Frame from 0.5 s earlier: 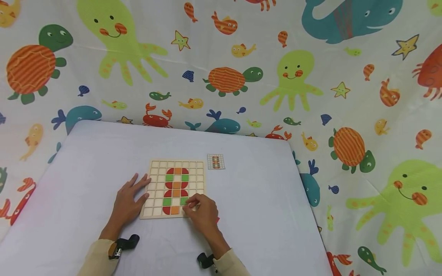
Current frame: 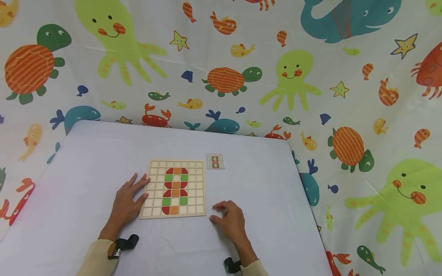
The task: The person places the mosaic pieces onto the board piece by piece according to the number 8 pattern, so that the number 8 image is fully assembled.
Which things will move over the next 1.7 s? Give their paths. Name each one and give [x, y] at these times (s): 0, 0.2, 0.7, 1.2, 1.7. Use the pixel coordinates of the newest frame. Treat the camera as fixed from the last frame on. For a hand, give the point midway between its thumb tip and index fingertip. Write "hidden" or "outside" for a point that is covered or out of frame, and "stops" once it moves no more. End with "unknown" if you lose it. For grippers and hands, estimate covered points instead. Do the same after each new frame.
red quarter-circle mosaic piece: [216, 220] [216, 220] [212, 218] [206, 216] [194, 209]
right hand: [207, 214] [209, 219] [207, 221] [200, 216] [191, 210]

